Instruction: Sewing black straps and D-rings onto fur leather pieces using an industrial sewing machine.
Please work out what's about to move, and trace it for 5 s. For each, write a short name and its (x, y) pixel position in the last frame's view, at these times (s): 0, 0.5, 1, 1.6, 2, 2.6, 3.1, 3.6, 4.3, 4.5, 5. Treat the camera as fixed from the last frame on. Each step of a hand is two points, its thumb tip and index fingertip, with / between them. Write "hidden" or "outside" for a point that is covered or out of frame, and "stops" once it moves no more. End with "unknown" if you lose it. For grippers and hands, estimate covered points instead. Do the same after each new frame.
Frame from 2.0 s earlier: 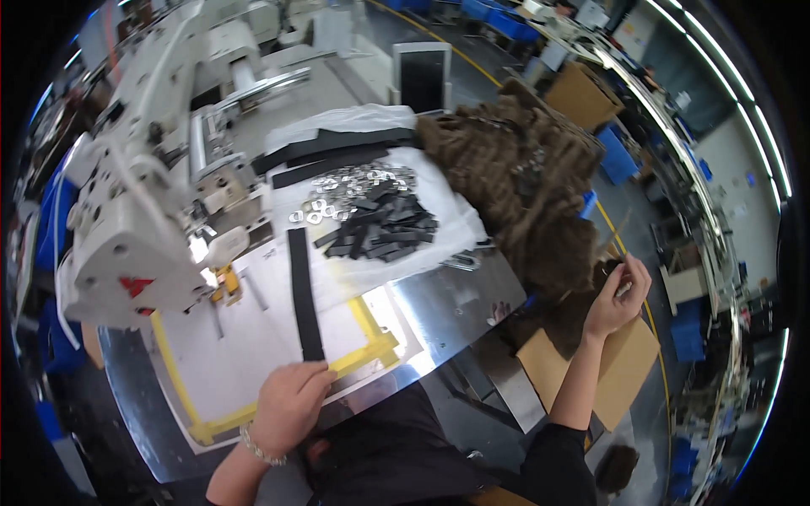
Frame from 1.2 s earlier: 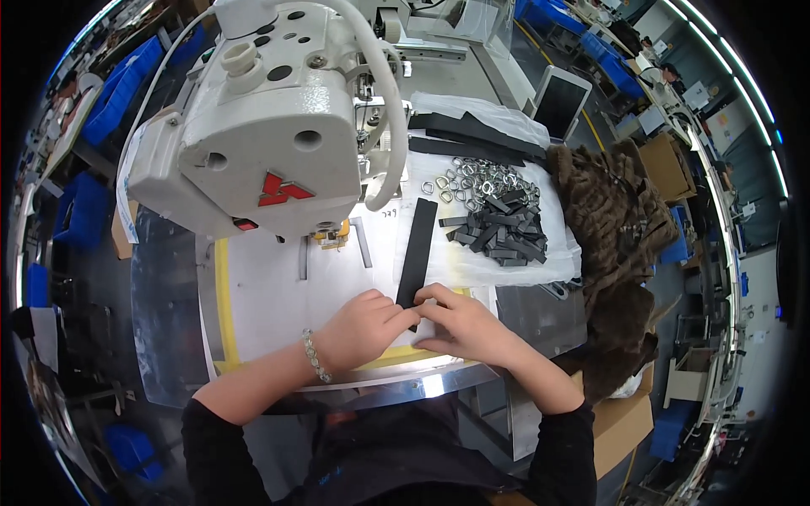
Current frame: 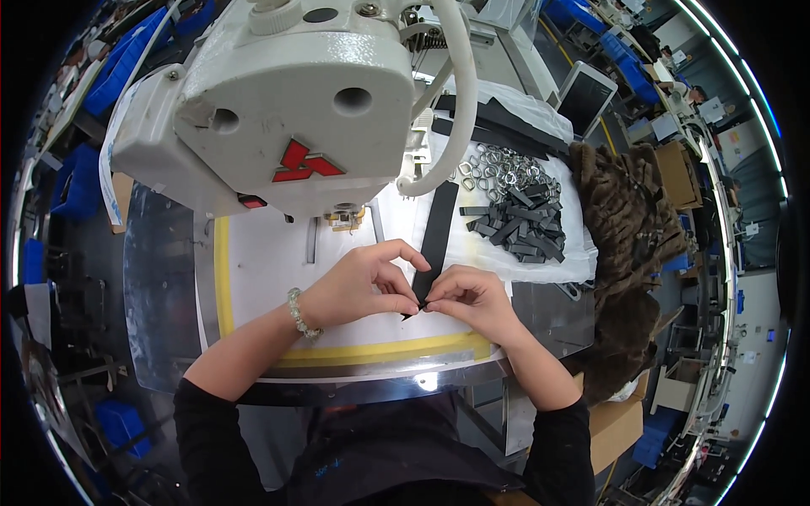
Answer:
black strap: (435, 243) (437, 243) (434, 254) (426, 260) (419, 267) (415, 263) (397, 292) (395, 267) (393, 267) (387, 258) (353, 229)
left hand: (414, 310)/(420, 274) (413, 311)/(425, 273) (428, 317)/(438, 289) (409, 347)/(425, 339) (402, 364)/(412, 355) (393, 346)/(408, 336) (378, 386)/(396, 378) (376, 361)/(391, 354) (383, 355)/(393, 347) (382, 344)/(393, 333) (349, 271)/(357, 262)
right hand: (430, 308)/(430, 302) (429, 314)/(434, 300) (450, 319)/(462, 285) (446, 228)/(434, 214) (443, 217)/(440, 208) (488, 198)/(481, 175) (440, 234)/(421, 194) (415, 302)/(387, 289) (416, 240)/(394, 222) (404, 226)/(385, 207) (425, 236)/(402, 207)

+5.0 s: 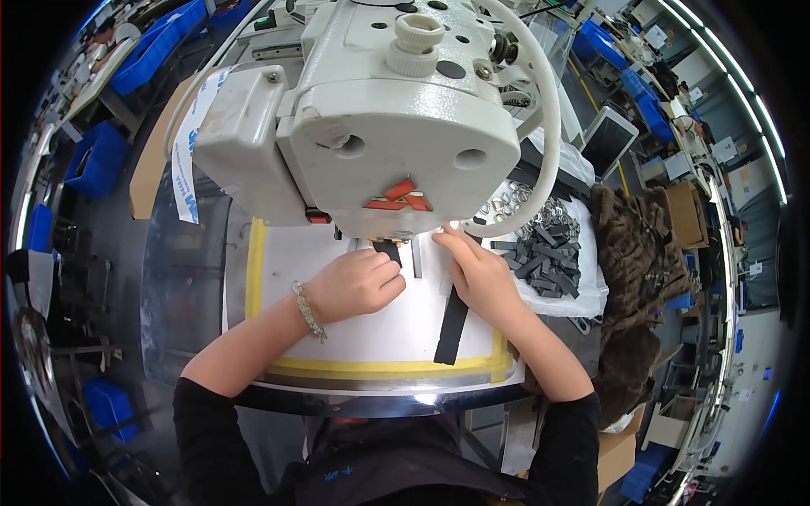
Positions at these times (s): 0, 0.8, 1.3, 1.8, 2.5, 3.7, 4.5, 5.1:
brown fur strip with black backing: hidden hidden hidden hidden hidden (665, 291) (438, 381) (373, 370)
left hand: (380, 289)/(390, 282) (394, 319)/(403, 267) unknown
right hand: (455, 263)/(439, 235) (476, 271)/(467, 249) (474, 273)/(467, 249) (474, 274)/(466, 250) (474, 274)/(465, 249) (643, 292)/(666, 287) (458, 402)/(466, 343) (366, 371)/(411, 298)

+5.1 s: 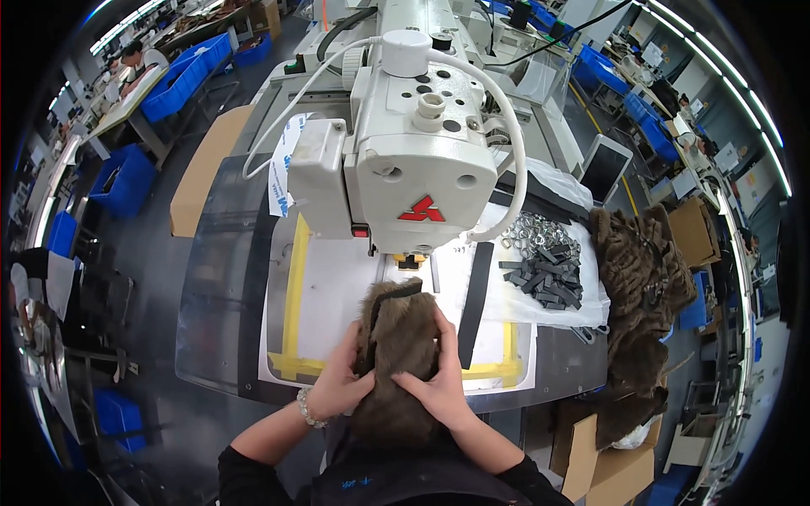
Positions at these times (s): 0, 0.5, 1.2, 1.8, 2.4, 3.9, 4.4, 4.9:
brown fur strip with black backing: (396, 373) (384, 389) (352, 388) (359, 385) (402, 380) (410, 377) (378, 405) (365, 392)
left hand: (374, 365)/(371, 320) (357, 379)/(348, 315) (257, 301)/(232, 252) (391, 322)/(423, 323) (338, 381)/(332, 370) (391, 341)/(400, 324) (365, 375)/(373, 367) (347, 373)/(364, 361)
right hand: (390, 372)/(430, 308) (422, 351)/(420, 342) (449, 323)/(456, 298) (444, 319)/(427, 294) (439, 346)/(428, 332) (436, 343)/(429, 329) (458, 448)/(459, 442) (432, 444)/(421, 447)

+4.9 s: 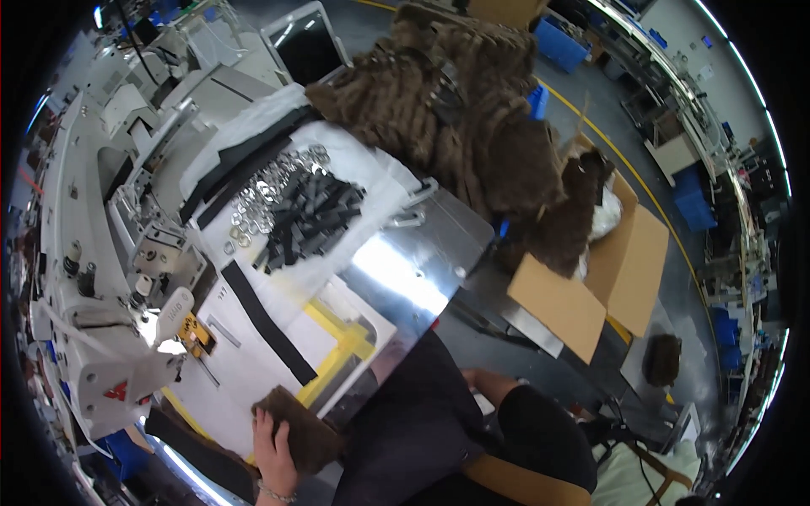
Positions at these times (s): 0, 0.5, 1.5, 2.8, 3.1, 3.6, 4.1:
brown fur strip with black backing: (308, 439) (304, 444) (325, 425) (299, 422) (306, 424) (289, 423) (285, 419)
left hand: (284, 440)/(281, 424) (317, 471)/(312, 452) (315, 437)/(303, 406) (265, 413)/(258, 406) (272, 410)/(264, 404) (255, 398)/(244, 387) (237, 385)/(235, 383)
right hand: (441, 381)/(437, 390) (408, 321)/(410, 329) (444, 324)/(447, 320) (299, 380)/(273, 379) (292, 382)/(274, 382) (264, 371)/(253, 369) (256, 350)/(242, 354)

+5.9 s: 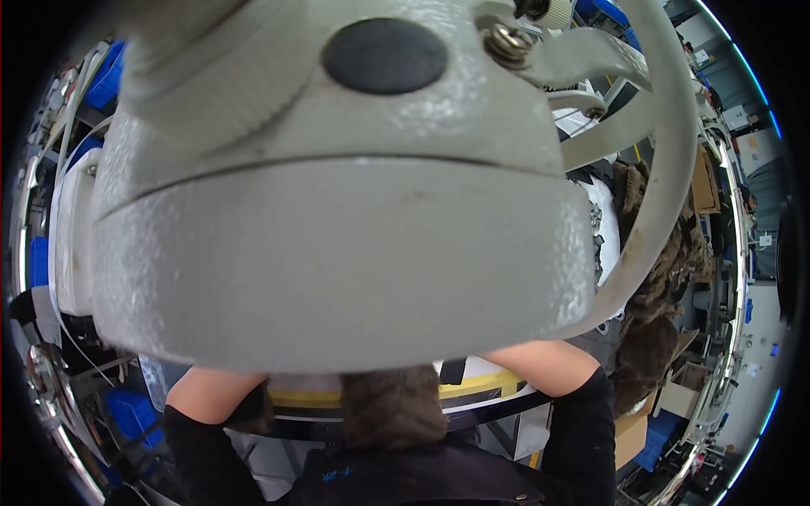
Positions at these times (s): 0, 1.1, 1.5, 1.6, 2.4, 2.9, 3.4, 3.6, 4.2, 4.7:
brown fur strip with black backing: (392, 407) (388, 392) (387, 389) (390, 388) (385, 379) (381, 379) (380, 382) (384, 425) (380, 414) (376, 390)
left hand: (341, 296)/(354, 283) (337, 311)/(349, 292) (342, 303)/(351, 287) (339, 298)/(344, 287) (319, 325)/(343, 298) (352, 322)/(345, 274) (353, 322)/(355, 287) (341, 315)/(353, 284) (334, 329)/(344, 294) (327, 317)/(339, 290)
right hand: (394, 298)/(394, 293) (419, 295)/(397, 280) (417, 293)/(401, 275) (414, 287)/(399, 273) (495, 312)/(482, 283) (435, 313)/(426, 278) (408, 302)/(398, 284) (414, 306)/(404, 292) (451, 351)/(426, 334) (468, 353)/(425, 347)

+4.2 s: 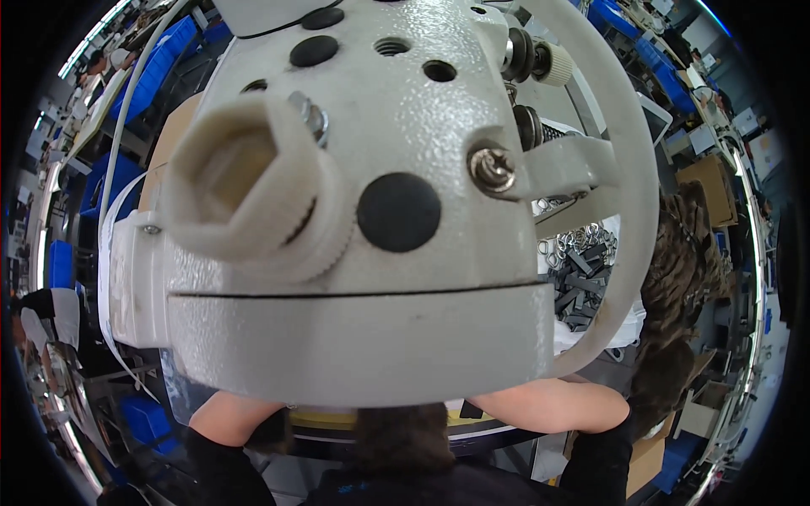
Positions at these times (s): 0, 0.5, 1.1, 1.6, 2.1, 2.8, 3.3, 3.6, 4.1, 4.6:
brown fur strip with black backing: (402, 436) (401, 414) (401, 409) (414, 408) (420, 404) (425, 422) (425, 425) (426, 425) (423, 406) (419, 398)
left hand: (364, 354)/(375, 323) (358, 344)/(371, 319) (353, 355)/(376, 317) (375, 391)/(397, 316) (362, 350)/(385, 324) (366, 340)/(384, 323) unknown
right hand: (475, 380)/(452, 364) (491, 383)/(451, 376) (505, 402)/(462, 393) (461, 380)/(435, 367) (440, 339)/(420, 319) (433, 342)/(421, 330) (430, 338)/(425, 330) (434, 337)/(427, 330) (441, 333)/(431, 320) (445, 331)/(431, 313)

